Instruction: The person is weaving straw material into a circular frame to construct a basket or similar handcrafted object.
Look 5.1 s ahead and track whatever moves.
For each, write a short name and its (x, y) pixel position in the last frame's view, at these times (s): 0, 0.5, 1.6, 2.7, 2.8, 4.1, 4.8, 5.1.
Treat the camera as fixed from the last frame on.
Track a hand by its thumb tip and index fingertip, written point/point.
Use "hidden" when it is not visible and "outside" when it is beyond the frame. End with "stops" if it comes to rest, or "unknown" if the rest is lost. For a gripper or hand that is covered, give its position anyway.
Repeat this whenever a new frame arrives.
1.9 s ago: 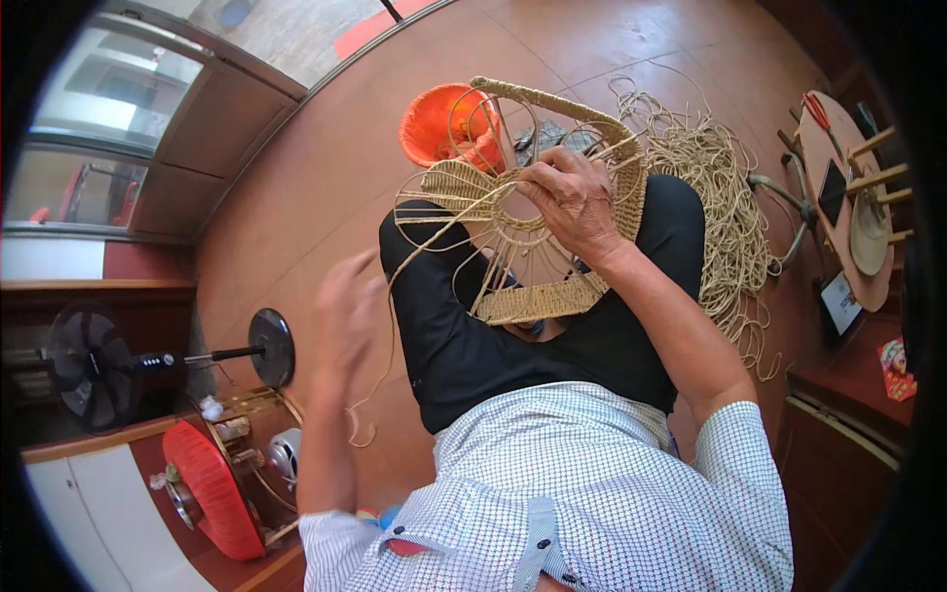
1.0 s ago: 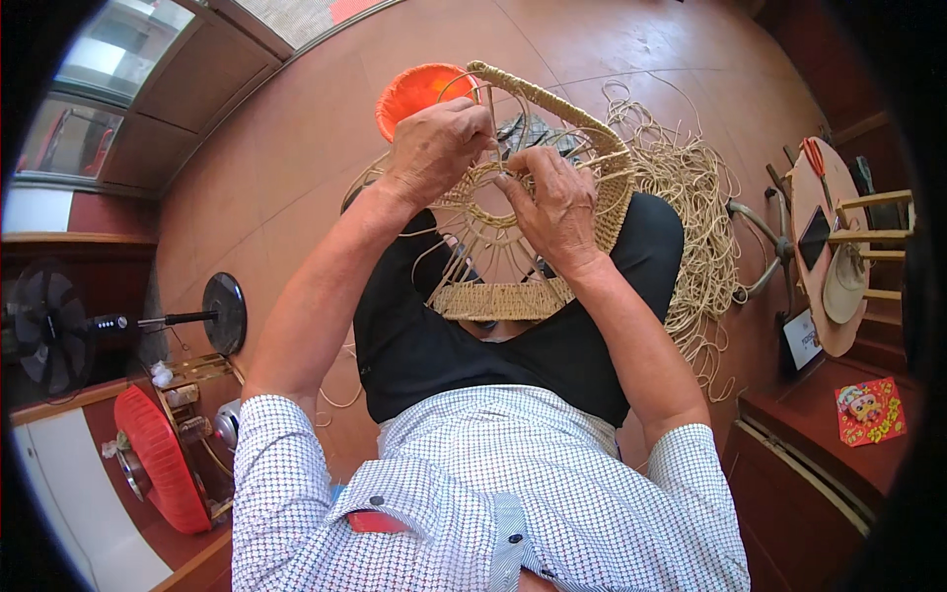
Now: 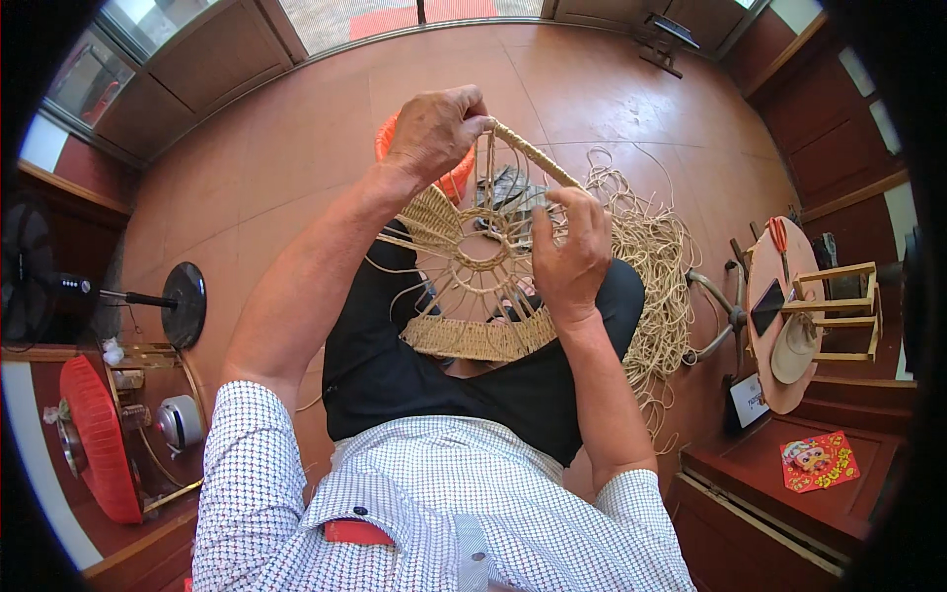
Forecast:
long straw weaving cord: (382, 263) (484, 165) (461, 159) (450, 191) (452, 200) (489, 266) (494, 297) (317, 269)
left hand: (489, 121)/(478, 116) (493, 123)/(481, 119) (502, 154)/(499, 166) (491, 190)/(481, 212) (493, 220)/(480, 237) (498, 282)/(477, 292) (490, 338)/(497, 347) (157, 276)/(199, 307)
right hand: (543, 211)/(553, 194) (500, 137)/(513, 128) (500, 140)/(520, 140) (515, 245)/(524, 235) (505, 275)/(513, 255) (488, 323)/(477, 345) (500, 239)/(496, 230) (497, 228)/(501, 222)

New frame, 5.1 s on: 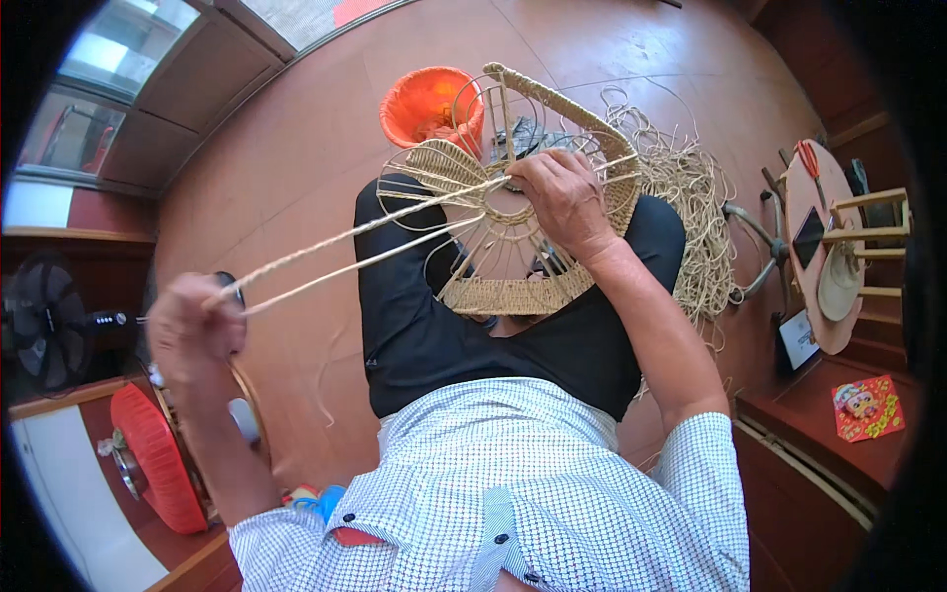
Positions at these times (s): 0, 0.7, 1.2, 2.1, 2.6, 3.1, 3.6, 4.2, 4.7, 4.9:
long straw weaving cord: (333, 249) (261, 319) (367, 285) (402, 222) (365, 240) (362, 239) (365, 235) (364, 233) (370, 230) (372, 218)
left hand: (172, 289)/(221, 310) (73, 484)/(89, 492) (302, 294)/(295, 273) (380, 224)/(380, 171) (499, 194)/(497, 184) (508, 186)/(505, 181) (509, 161)/(497, 165) (469, 159)/(472, 140) (513, 189)/(516, 136) (516, 190)/(521, 137)

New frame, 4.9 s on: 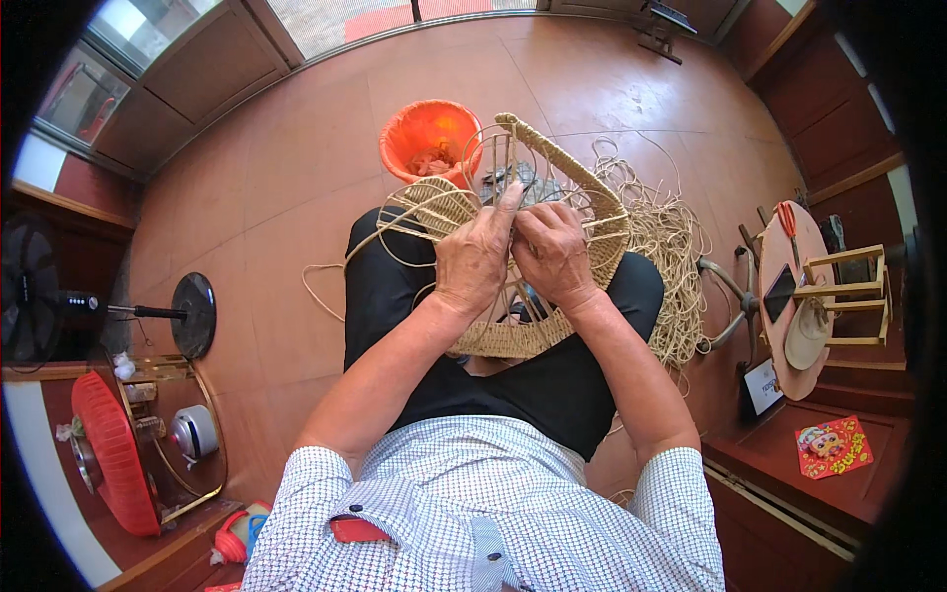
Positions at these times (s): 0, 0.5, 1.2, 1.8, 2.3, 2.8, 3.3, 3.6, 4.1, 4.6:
long straw weaving cord: (363, 246) (365, 236) (374, 236) (278, 298) (243, 335) (435, 311) (313, 397) (306, 400) (314, 395) (314, 394)
left hand: (504, 234)/(516, 183) (493, 233)/(512, 201) (503, 275)/(510, 250) (137, 333)/(141, 324) (91, 387)/(85, 388) (401, 349)/(410, 328) (219, 326)/(213, 313) (477, 282)/(472, 246) (498, 278)/(476, 221) (504, 263)/(482, 200)
right hand: (520, 234)/(512, 218) (515, 228)/(512, 217) (508, 230)/(507, 219) (495, 226)/(501, 219) (498, 217)/(505, 214) (496, 217)/(498, 213) (497, 225)/(501, 217) (500, 217)/(501, 210) (504, 223)/(506, 215) (510, 226)/(501, 201)

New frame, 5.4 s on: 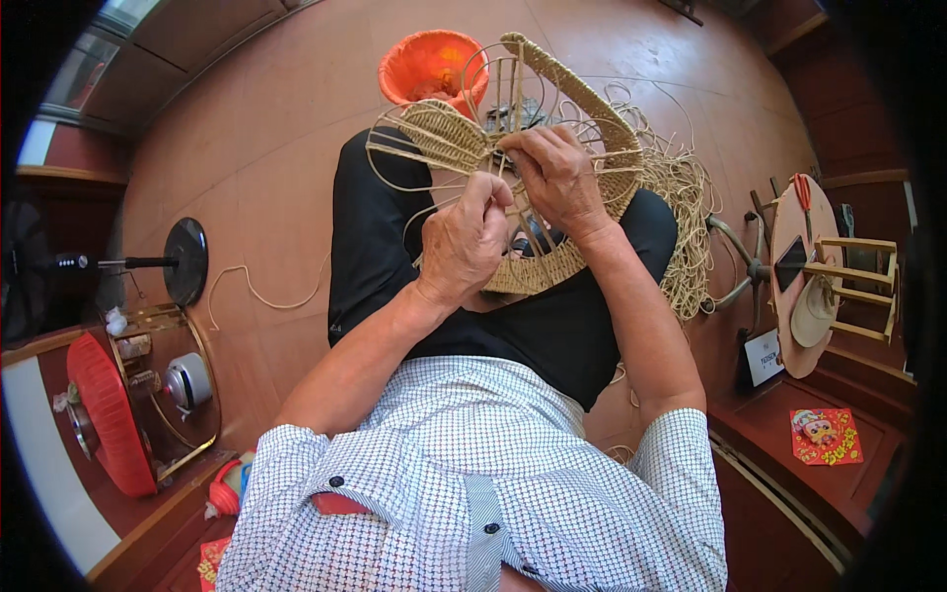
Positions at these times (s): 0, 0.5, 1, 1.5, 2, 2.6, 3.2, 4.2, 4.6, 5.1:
long straw weaving cord: (311, 296) (403, 202) (259, 231) (341, 282) (371, 251) (350, 152) (354, 152) (473, 198) (265, 244) (304, 271)
left hand: (498, 200)/(500, 195) (310, 224)/(314, 191) (62, 349)/(71, 354) (205, 257)/(206, 246) (326, 285)/(327, 274) (469, 224)/(476, 208) (507, 201)/(486, 126) (464, 236)/(457, 250) (115, 304)/(126, 308) (120, 288)/(117, 284)
right hand: (517, 152)/(511, 144) (504, 153)/(513, 145) (497, 144)/(509, 142) (501, 141)/(504, 135) (503, 142)/(505, 132) (502, 150)/(506, 141) (514, 151)/(507, 127) (502, 156)/(509, 141) (493, 148)/(505, 140) (498, 148)/(508, 144)

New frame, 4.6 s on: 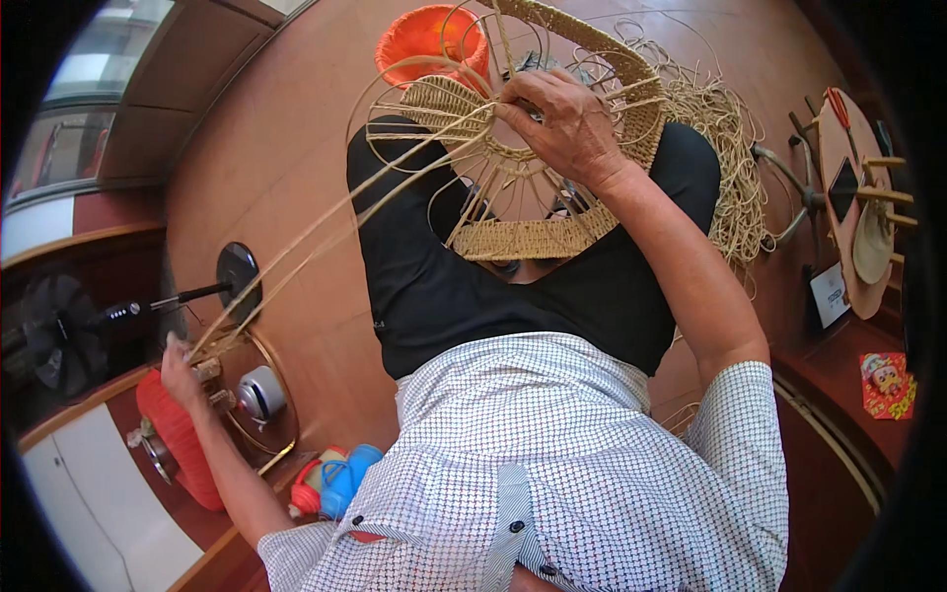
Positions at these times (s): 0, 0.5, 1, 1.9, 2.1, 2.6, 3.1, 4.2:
long straw weaving cord: (303, 249) (342, 268) (370, 213) (499, 73) (502, 59) (506, 61) (504, 63) (492, 47)
left hand: (173, 331)/(185, 332) (175, 315)/(172, 312) (316, 248)/(315, 240) (489, 60)/(479, 57) (490, 27)/(480, 26) (491, 6)/(485, 4) (478, 0)/(477, 4) (470, 23)/(486, 28)
right hand: (509, 110)/(521, 100) (515, 109)/(524, 103) (517, 105)/(527, 100) (518, 113)/(532, 108) (518, 112)/(534, 106) (520, 116)/(533, 108) (550, 51)/(550, 40) (504, 5)/(493, 3)

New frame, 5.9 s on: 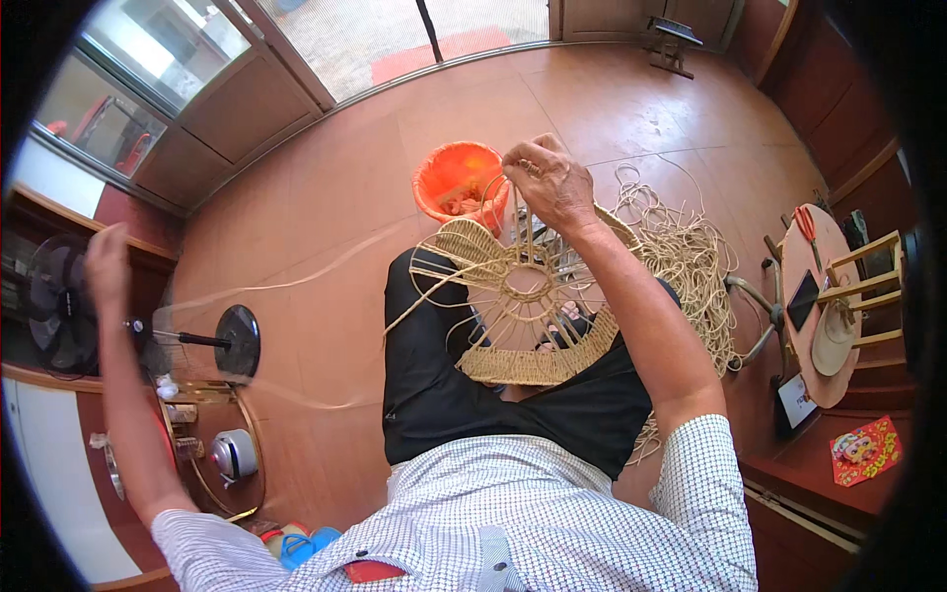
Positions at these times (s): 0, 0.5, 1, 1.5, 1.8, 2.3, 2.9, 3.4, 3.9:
long straw weaving cord: (303, 278) (400, 308) (401, 306) (423, 289) (399, 113) (177, 220) (305, 336) (487, 182) (474, 209)
left hand: (94, 247)/(94, 245) (518, 207)/(504, 190) (524, 204)/(510, 205) (486, 134)/(491, 160) (330, 98)/(356, 115) unknown
right hand: (496, 165)/(495, 160) (517, 163)/(501, 161) (518, 165)/(502, 163) (508, 167)/(502, 160) (498, 164)/(498, 158) (491, 155)/(492, 151) (494, 159)/(497, 152) (499, 163)/(508, 155) (511, 164)/(512, 156)

